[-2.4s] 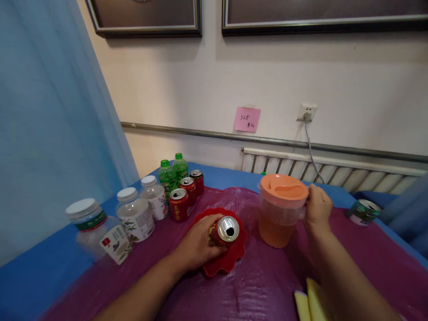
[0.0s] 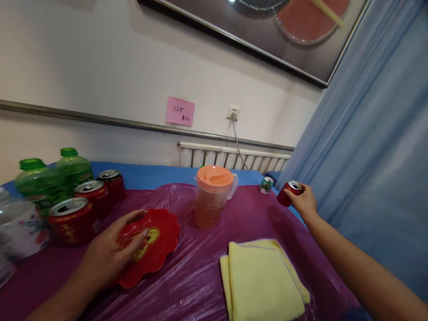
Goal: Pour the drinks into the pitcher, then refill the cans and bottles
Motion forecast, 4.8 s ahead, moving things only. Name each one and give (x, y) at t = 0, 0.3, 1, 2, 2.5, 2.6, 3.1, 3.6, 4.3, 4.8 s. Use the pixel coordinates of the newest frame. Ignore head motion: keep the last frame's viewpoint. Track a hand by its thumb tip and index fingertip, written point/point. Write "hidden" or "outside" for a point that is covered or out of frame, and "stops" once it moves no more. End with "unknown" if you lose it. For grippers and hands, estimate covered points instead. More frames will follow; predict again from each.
red drink can: (290, 193) (280, 195) (275, 199) stops
red drink can: (74, 222) (74, 222) (74, 222) (74, 222) (66, 233) (67, 232) (93, 215) (170, 227) (144, 237) (135, 224)
left hand: (144, 230)/(144, 213) (140, 229)/(142, 214) (137, 240)/(142, 225) (80, 215)/(74, 205) (77, 224)/(69, 211) (79, 223)/(74, 214) (106, 216)/(100, 194) (167, 238)/(163, 195) (135, 264)/(155, 221) (143, 231)/(134, 211)
right hand: (284, 189)/(297, 185) (277, 189)/(287, 188) (267, 205)/(273, 199) outside outside outside (129, 319)/(121, 290) (150, 254)/(173, 214) (151, 262)/(162, 223) (213, 205)/(218, 189)

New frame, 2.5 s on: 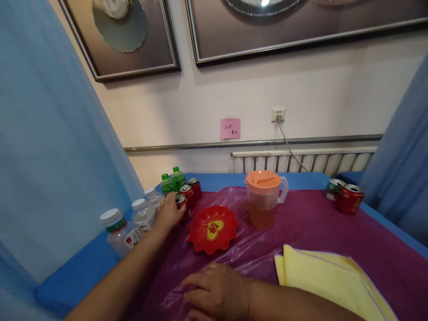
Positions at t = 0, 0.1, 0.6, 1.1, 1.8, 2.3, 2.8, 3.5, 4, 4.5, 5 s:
clear pitcher with orange lid: (263, 199) (263, 199) (263, 199) (263, 199) (263, 199) (263, 199) (263, 199) (243, 187) (253, 200) (254, 205) (254, 208)
red drink can: (181, 207) (182, 206) (191, 197) (229, 210) (216, 215) (210, 207) (212, 206) (212, 209) (216, 215) (218, 218) (219, 218)
left hand: (185, 203)/(181, 196) (185, 202)/(183, 198) (196, 198)/(193, 186) (228, 215)/(223, 188) (213, 228)/(220, 206) (214, 211)/(209, 199) (215, 212)/(208, 198) (215, 219)/(210, 200) (219, 227)/(215, 204) (221, 231)/(219, 210) (222, 233)/(219, 212)
right hand: outside/(190, 304) (189, 319)/(192, 304) (213, 255)/(208, 236) (220, 224)/(230, 202) (221, 230)/(225, 207) (258, 197)/(261, 184) (280, 177)/(280, 183) (257, 161)/(265, 173) (256, 169)/(266, 177) (251, 175)/(263, 182) (250, 177)/(263, 184)

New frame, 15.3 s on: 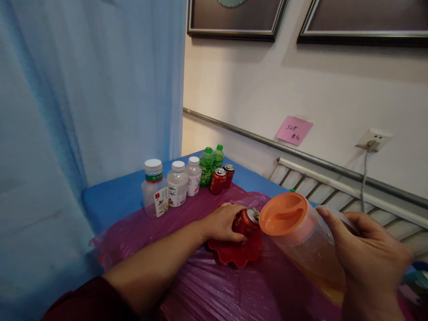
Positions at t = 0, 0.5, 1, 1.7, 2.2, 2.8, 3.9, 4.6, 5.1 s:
clear pitcher with orange lid: (305, 244) (305, 244) (304, 244) (302, 241) (294, 220) (310, 222) stops
red drink can: hidden hidden (246, 222) (245, 220) (243, 211) (245, 210) (249, 214) (319, 227) outside
right hand: (323, 207)/(334, 220) (323, 209)/(334, 220) (321, 208)/(333, 220) (322, 206)/(330, 220) (336, 204)/(330, 220) (353, 210)/(344, 219) (248, 229)/(255, 205) (306, 231)/(324, 208) outside

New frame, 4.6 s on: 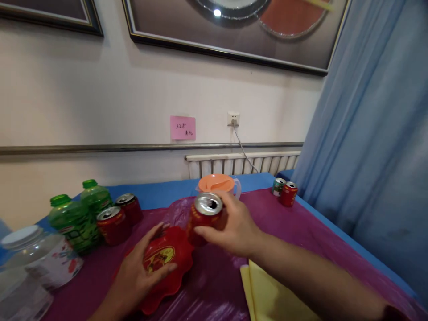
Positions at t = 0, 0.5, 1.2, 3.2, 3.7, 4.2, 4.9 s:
red drink can: (206, 218) (302, 203) (307, 209) stops
red drink can: (114, 225) (114, 225) (114, 225) (116, 226) (122, 229) (117, 229) (174, 236)
left hand: (171, 259)/(162, 226) (169, 248)/(162, 224) (163, 247)/(158, 228) (121, 224)/(118, 219) (123, 232)/(118, 219) (130, 220)/(112, 214) (169, 249)/(163, 218)
right hand: (196, 232)/(203, 200) (294, 197)/(306, 194) (259, 228)/(256, 217) unknown

